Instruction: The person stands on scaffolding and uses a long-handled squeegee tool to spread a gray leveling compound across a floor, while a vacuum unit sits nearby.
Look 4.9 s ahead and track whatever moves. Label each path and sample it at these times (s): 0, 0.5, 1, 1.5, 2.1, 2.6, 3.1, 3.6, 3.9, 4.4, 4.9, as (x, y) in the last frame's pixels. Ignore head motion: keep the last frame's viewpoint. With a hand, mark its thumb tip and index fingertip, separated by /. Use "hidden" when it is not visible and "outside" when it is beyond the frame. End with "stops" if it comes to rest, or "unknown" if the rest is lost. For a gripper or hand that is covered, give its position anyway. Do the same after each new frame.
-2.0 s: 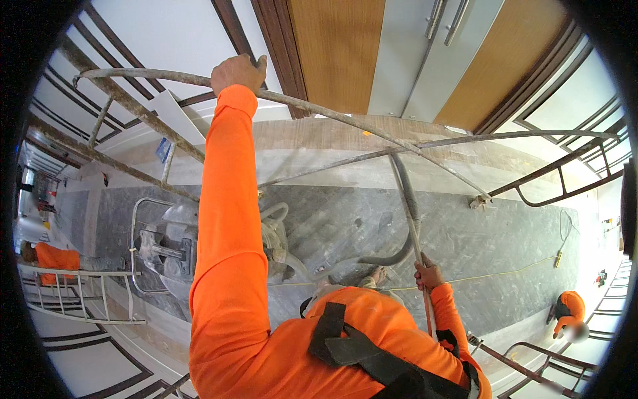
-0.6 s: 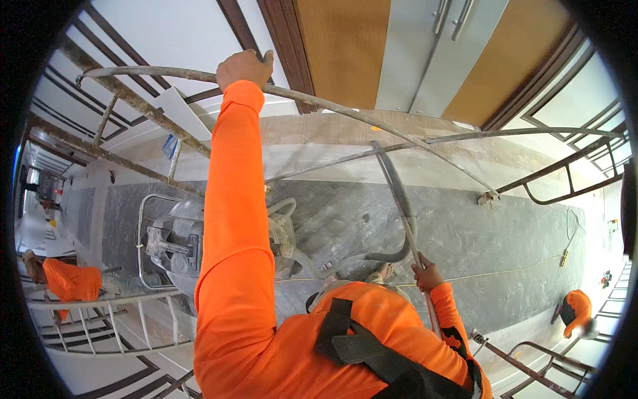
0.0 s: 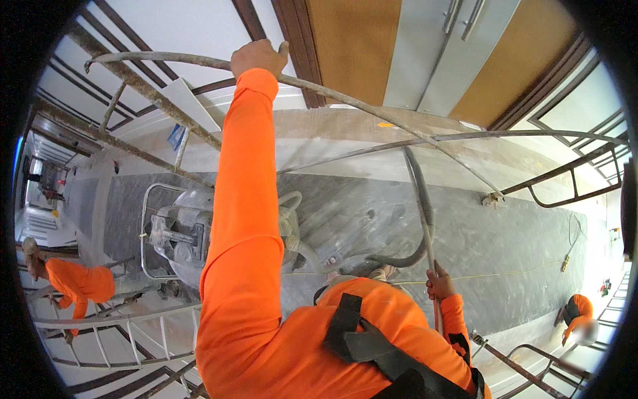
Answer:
gray vacuum hose attached to a long pole: (425, 224) (381, 220) (353, 221) (393, 223) (422, 240) (393, 232) (362, 225) (375, 234) (396, 242) (396, 252) (398, 255)
right hand: (428, 271)/(434, 260) (395, 268)/(399, 254) (372, 260)/(374, 243) (404, 276)/(409, 260) (422, 292)/(429, 279) (405, 289)/(409, 275) (380, 270)/(383, 254) (394, 285)/(396, 266) (412, 304)/(417, 288) (406, 317)/(412, 300) (407, 322)/(413, 307)

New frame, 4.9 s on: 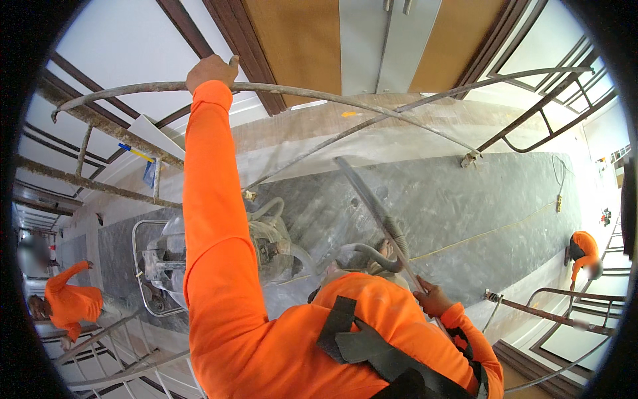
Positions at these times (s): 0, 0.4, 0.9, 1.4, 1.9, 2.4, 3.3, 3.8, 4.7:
gray vacuum hose attached to a long pole: (389, 231) (427, 220) (430, 211) (413, 199) (439, 187) (430, 169) (424, 163) (439, 170) (443, 162)
dusty gray canister vacuum cleaner: (179, 259) (179, 259) (179, 259) (179, 259) (179, 259) (179, 259) (179, 259) (179, 259) (226, 246)
left hand: (237, 56)/(218, 72) (236, 57)/(216, 72) (233, 58)/(213, 73) (234, 58)/(215, 70) (233, 59)/(211, 66) (232, 60)/(210, 68) (228, 59)/(205, 69) (215, 207)/(190, 207) (164, 261)/(168, 275)
right hand: (415, 294)/(418, 278) (435, 269)/(440, 256) (438, 259)/(442, 249) (424, 246)/(427, 234) (439, 219)/(444, 211) (428, 189)/(431, 185) (420, 193)/(424, 187) (430, 191)/(436, 187) (431, 179)/(438, 177)

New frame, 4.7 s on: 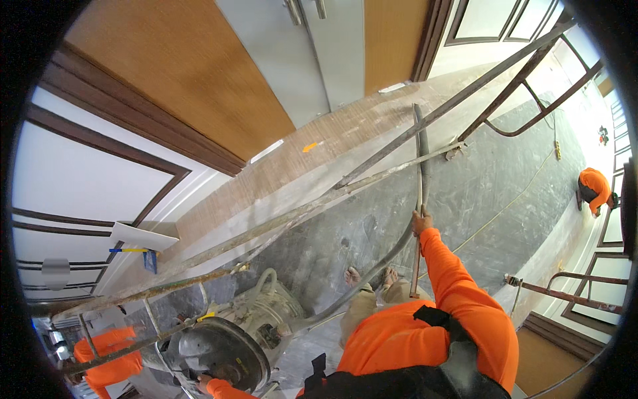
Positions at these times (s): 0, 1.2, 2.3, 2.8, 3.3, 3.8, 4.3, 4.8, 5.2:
gray vacuum hose attached to a long pole: (422, 185) (423, 178) (421, 185) (427, 193) (425, 186) (430, 194) (427, 191) (420, 202) (425, 219)
dusty gray canister vacuum cleaner: (235, 347) (277, 321) (305, 339) (303, 334) stops
left hand: (193, 370)/(202, 378) (234, 354)/(236, 366) (275, 376)/(273, 382) (274, 365)/(264, 374) (367, 353)/(346, 362) (441, 350)/(433, 354) (416, 343)/(406, 344) (382, 361)/(374, 356) (397, 349)/(386, 348)
right hand: (412, 211)/(421, 203) (423, 221)/(428, 210) (419, 220)/(420, 215) (422, 222)/(426, 209) (423, 209)/(419, 210) (432, 228)/(433, 214) (431, 220)/(427, 214) (425, 230)/(423, 219) (442, 242)/(436, 230)

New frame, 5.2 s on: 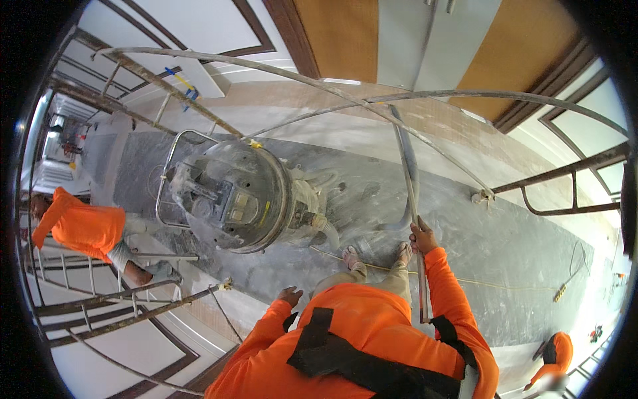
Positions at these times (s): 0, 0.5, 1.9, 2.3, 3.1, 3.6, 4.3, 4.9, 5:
gray vacuum hose attached to a long pole: (413, 195) (416, 195) (434, 198) (434, 213) (456, 212) (447, 226) (458, 236) (426, 225) (425, 226)
left hand: (303, 292)/(296, 286) (304, 277)/(296, 271) (293, 282)/(286, 279) (291, 264)/(286, 261) (287, 263)/(280, 258) (290, 270)/(284, 266) (317, 255)/(310, 247) (325, 257)/(319, 250) (326, 255)/(322, 246)
right hand: (411, 224)/(415, 214) (415, 227)/(421, 217) (428, 226)/(434, 220) (425, 242)/(431, 235) (444, 232)/(445, 227) (432, 265)/(438, 257) (452, 266)/(451, 260) (436, 264)/(435, 255) (435, 263)/(434, 253)

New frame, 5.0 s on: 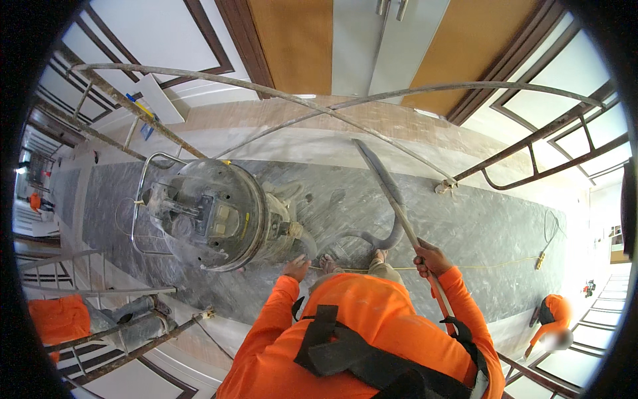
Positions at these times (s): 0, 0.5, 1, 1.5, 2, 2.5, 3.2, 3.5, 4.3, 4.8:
gray vacuum hose attached to a long pole: (401, 214) (442, 224) (442, 226) (451, 221) (457, 206) (465, 203) (459, 206) (458, 209) (451, 213) (447, 221)
left hand: (309, 262)/(302, 255) (363, 245)/(355, 235) (386, 244)/(381, 232) (402, 244)/(399, 228) (458, 216)/(460, 208) (459, 202)/(464, 198) (450, 204)/(456, 201) (452, 204)/(454, 202) (443, 209)/(445, 208) (440, 216)/(442, 215)
right hand: (417, 246)/(413, 238) (464, 260)/(459, 254) (469, 263)/(463, 259) (477, 241)/(469, 242) (474, 214)/(468, 211) (490, 239)/(489, 228) (479, 239)/(477, 240) (480, 250)/(479, 251) (471, 254)/(469, 256) (469, 271)/(466, 273)

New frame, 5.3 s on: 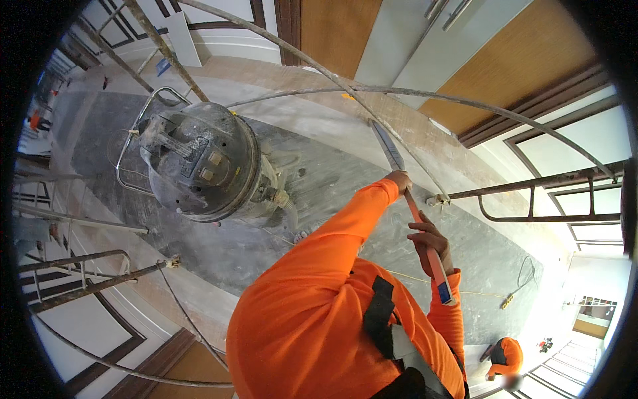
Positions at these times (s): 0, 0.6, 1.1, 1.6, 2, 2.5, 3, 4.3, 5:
gray vacuum hose attached to a long pole: (410, 199) (423, 197) (422, 193) (411, 179) (423, 170) (394, 159) (432, 173) (391, 150) (457, 208)
left hand: (407, 191)/(409, 190) (414, 191)/(416, 190) (413, 186)/(415, 184) (397, 171)/(399, 170) (409, 166)/(413, 166) (380, 152)/(384, 149) (414, 165)/(417, 164) (372, 146)/(375, 144) (445, 204)/(447, 203)
right hand: (419, 239)/(415, 240) (432, 236)/(428, 237) (427, 225)/(423, 228) (431, 209)/(427, 209) (447, 196)/(441, 195) (423, 187)/(421, 189) (465, 199)/(466, 203) (428, 174)/(427, 176) (476, 236)/(475, 240)

